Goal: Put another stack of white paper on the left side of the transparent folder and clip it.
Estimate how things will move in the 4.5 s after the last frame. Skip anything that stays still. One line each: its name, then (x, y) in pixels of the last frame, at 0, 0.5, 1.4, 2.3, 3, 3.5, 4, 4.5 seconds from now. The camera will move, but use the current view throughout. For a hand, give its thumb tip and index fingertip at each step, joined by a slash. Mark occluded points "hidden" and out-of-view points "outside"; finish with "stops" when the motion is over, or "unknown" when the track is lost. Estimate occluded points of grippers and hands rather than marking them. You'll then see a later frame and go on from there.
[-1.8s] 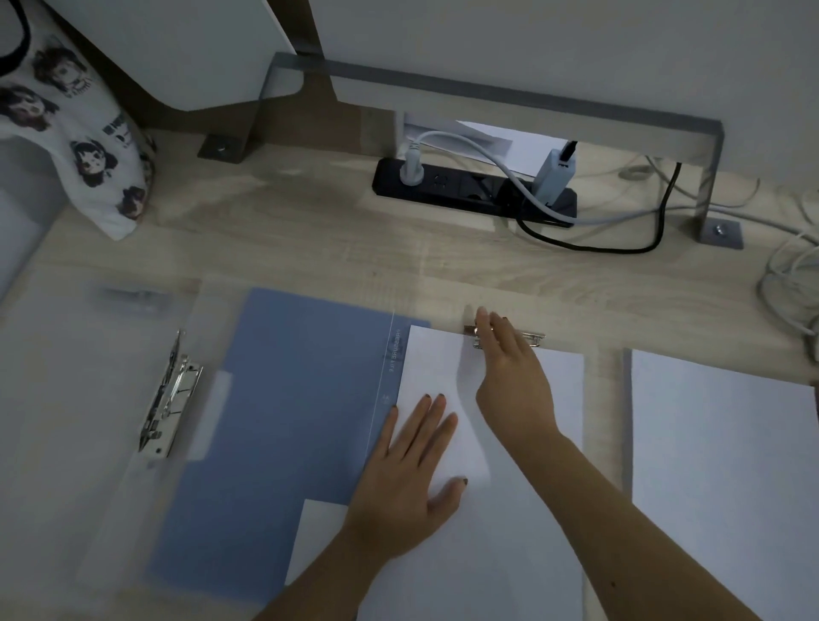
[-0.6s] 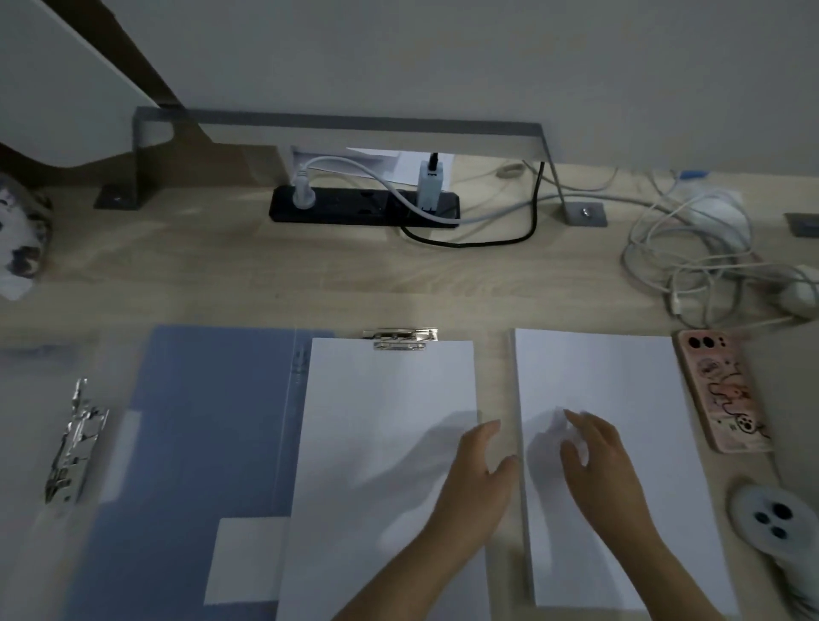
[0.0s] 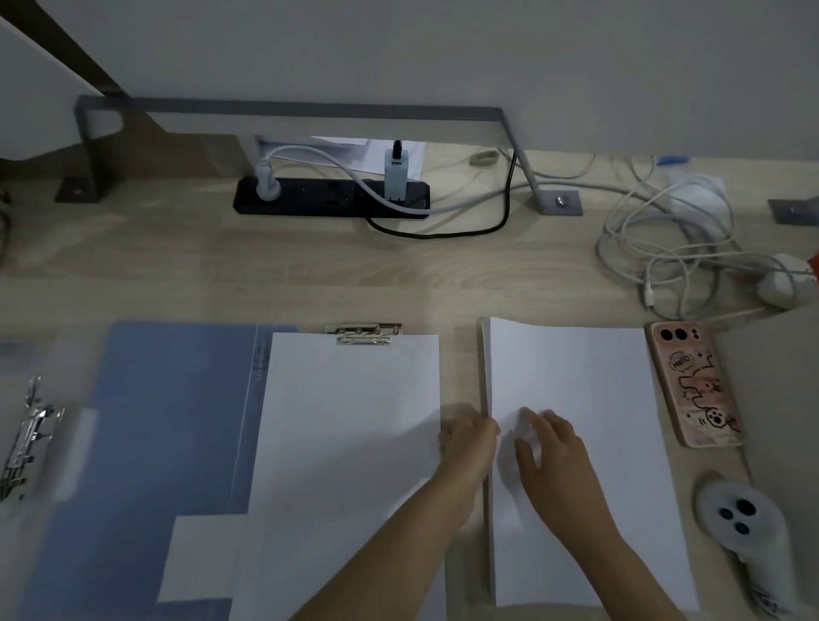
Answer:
transparent clip folder: (233, 469) (233, 469) (233, 469) (233, 469) (266, 469) (240, 472) (211, 483) (202, 489)
stack of white paper: (582, 458) (595, 464) (585, 460) (255, 466) (130, 474) stops
left hand: (492, 431)/(488, 428) (514, 421)/(537, 422) (524, 411)/(511, 421) (170, 429)/(178, 409) outside/(19, 424) outside/(36, 403) outside outside/(7, 487)
right hand: (515, 436)/(520, 407) (525, 433)/(526, 406) (537, 431)/(525, 412) (318, 484)/(321, 439) (189, 480)/(177, 458) (179, 481)/(168, 462) (185, 479)/(185, 456) (188, 482)/(188, 458)

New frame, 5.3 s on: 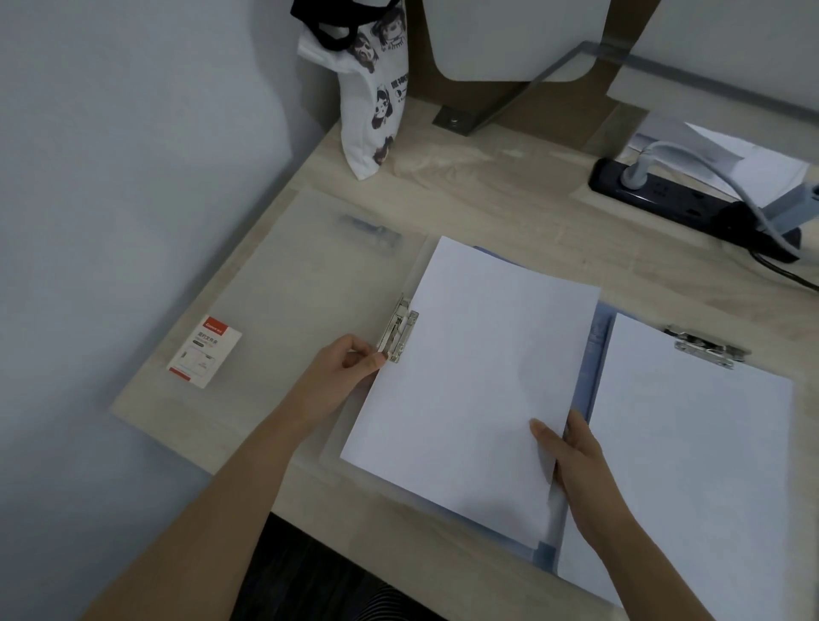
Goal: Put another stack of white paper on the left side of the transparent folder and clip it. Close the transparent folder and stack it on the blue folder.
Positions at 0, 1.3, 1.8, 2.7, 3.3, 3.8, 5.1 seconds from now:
transparent clip folder: (569, 429) (722, 506) (615, 451) (507, 399) stops
transparent clip folder: (282, 323) (282, 323) (282, 323) (301, 333) (320, 204) (674, 403) (669, 485)
stack of white paper: (476, 387) outside (682, 483) (504, 399) stops
left hand: (383, 355)/(379, 362) (628, 472)/(589, 446) (533, 391)/(490, 371) (286, 302)/(216, 304) (267, 124)/(213, 145) (562, 330)/(595, 352) (605, 455)/(591, 395)
right hand: (533, 418)/(535, 394) outside/(807, 509) (676, 479)/(672, 442) (425, 404)/(458, 328) (445, 361)/(470, 329) (791, 482)/(783, 458) (808, 550)/(796, 555)

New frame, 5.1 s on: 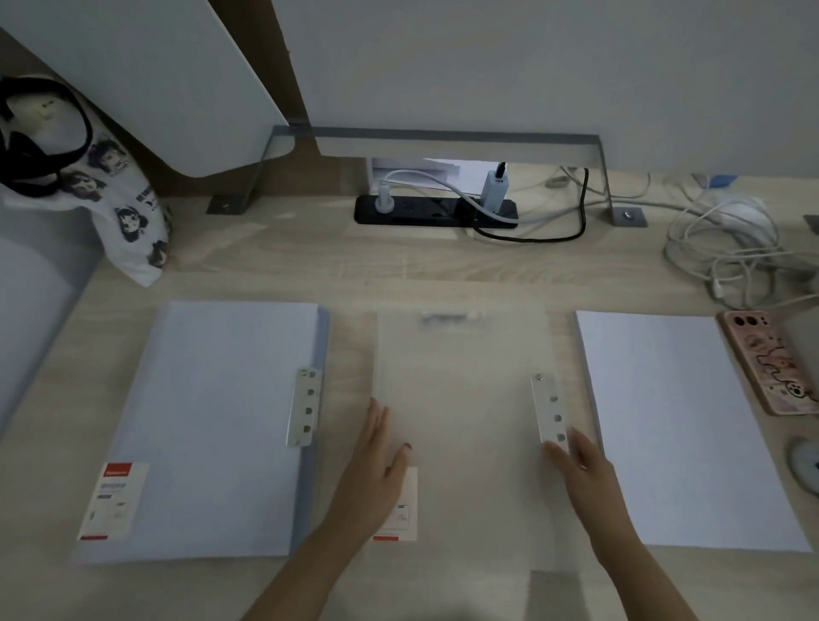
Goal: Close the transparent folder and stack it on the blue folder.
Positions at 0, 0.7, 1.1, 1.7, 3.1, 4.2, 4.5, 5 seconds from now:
transparent clip folder: (471, 435) (319, 429) (359, 427) (365, 424) (374, 423) stops
left hand: (406, 438)/(387, 393) (265, 363)/(293, 348) (159, 410)/(189, 416) (172, 459)/(187, 449) (403, 372)/(394, 330) (412, 376)/(392, 337) (423, 366)/(404, 328) (602, 400)/(602, 391)
right hand: (546, 440)/(536, 448) (318, 425)/(313, 376) (352, 460)/(368, 394) (351, 464)/(371, 394) (431, 338)/(438, 302) (511, 310)/(517, 299) (577, 347)/(565, 331) (637, 425)/(626, 401)

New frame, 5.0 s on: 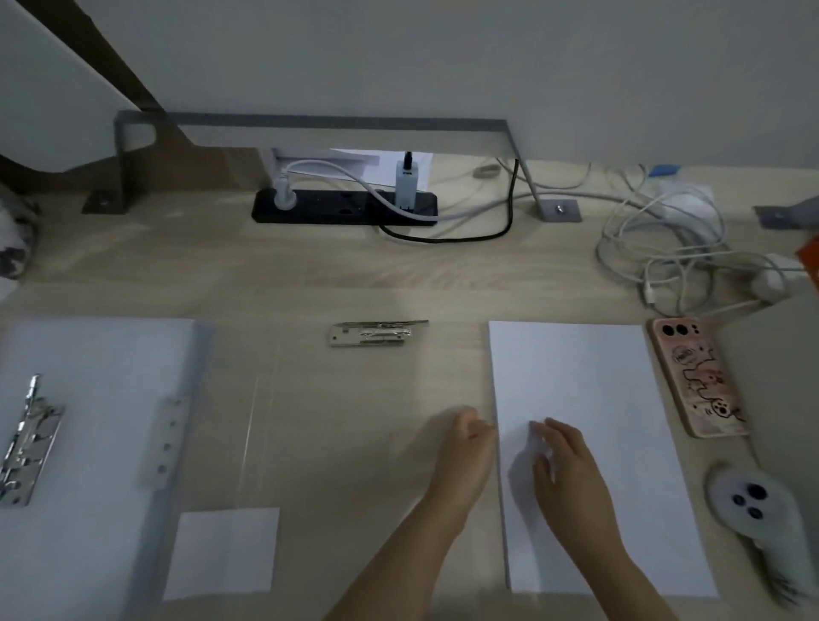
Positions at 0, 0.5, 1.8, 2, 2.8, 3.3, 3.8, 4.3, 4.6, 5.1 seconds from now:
stack of white paper: (592, 451) (601, 452) (607, 450) (599, 451) (444, 462) (376, 484) (374, 465) (369, 462) stops
left hand: (497, 433)/(502, 420) (512, 425)/(530, 423) (511, 425)/(507, 398) (543, 421)/(527, 413) (362, 451)/(362, 426) (278, 468)/(266, 504) (272, 445)/(275, 456) (272, 438)/(271, 447) (270, 440)/(267, 450) (277, 458)/(288, 399)
right hand: (541, 455)/(535, 426) (527, 433)/(536, 414) (549, 439)/(541, 427) (553, 434)/(538, 422) (520, 446)/(511, 444) (442, 462)/(428, 465) (444, 434)/(434, 432) (443, 429)/(436, 440) (441, 431)/(436, 445) (437, 433)/(450, 422)

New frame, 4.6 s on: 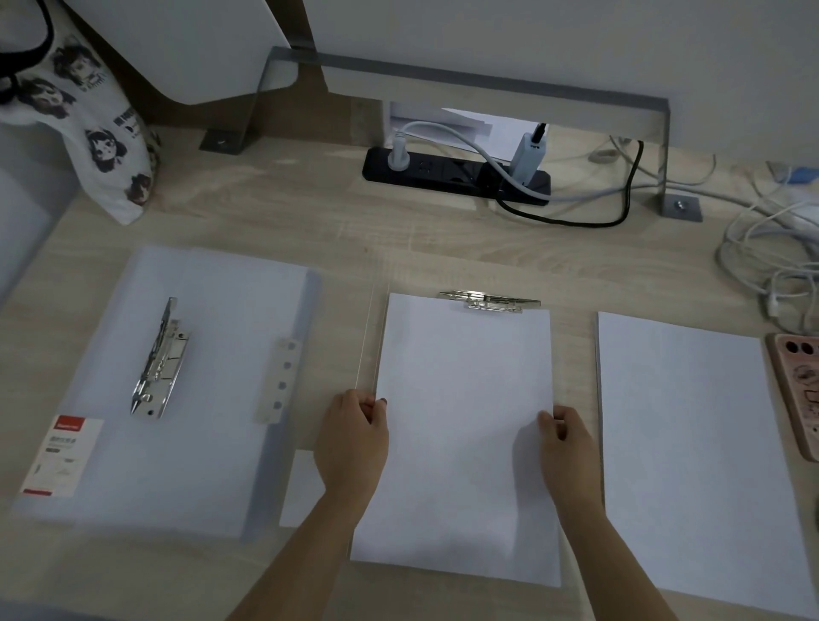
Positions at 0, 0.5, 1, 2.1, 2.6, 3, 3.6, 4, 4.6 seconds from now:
stack of white paper: (697, 455) (697, 455) (697, 455) (697, 455) (697, 455) (697, 455) (659, 456) (665, 455) (697, 424)
left hand: (376, 394)/(371, 403) (379, 412)/(398, 357) (430, 418)/(424, 369) (430, 419)/(424, 372) (430, 417)/(427, 367) (445, 412)/(438, 367) (621, 496)/(591, 436) (630, 483)/(599, 420) (668, 392)/(621, 373)
right hand: (546, 411)/(536, 425) (542, 413)/(554, 404) (538, 374)/(537, 359) (465, 331)/(443, 282) (479, 342)/(462, 290) (633, 426)/(635, 389) (769, 457)/(775, 455) (775, 432)/(765, 444) outside

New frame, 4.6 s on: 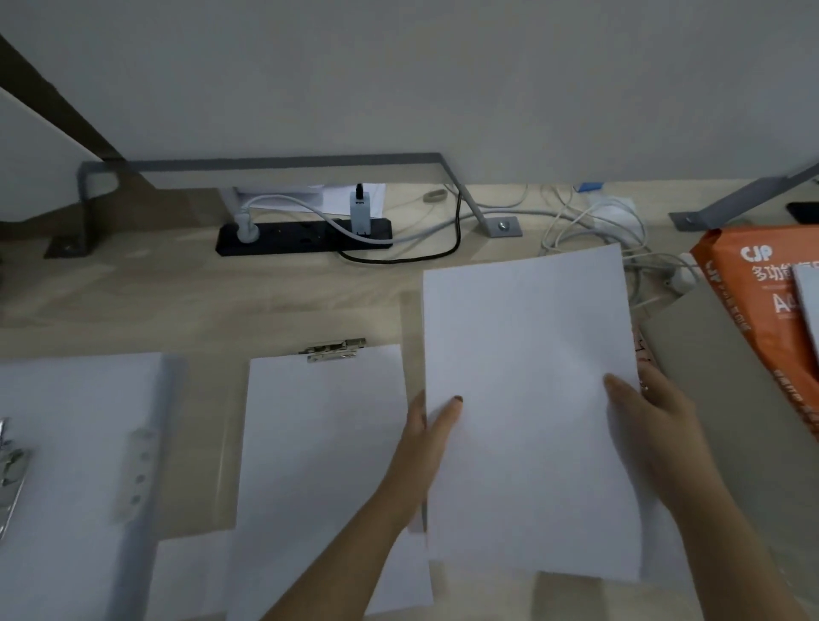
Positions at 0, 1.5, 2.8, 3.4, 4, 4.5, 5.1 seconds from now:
transparent clip folder: (207, 487) (259, 482) (243, 483) (252, 478) (254, 479) (252, 479) (308, 462)
stack of white paper: (531, 412) (133, 497) (127, 499) (127, 499) (129, 501) (86, 516) (254, 499)
left hand: (467, 397)/(450, 386) outside outside outside outside outside (197, 469)/(223, 453)
right hand: (606, 374)/(590, 368) (164, 494)/(174, 468) (169, 497)/(174, 470) (170, 498)/(174, 470) (167, 498)/(174, 471) (169, 500)/(203, 453) (295, 402)/(251, 426)

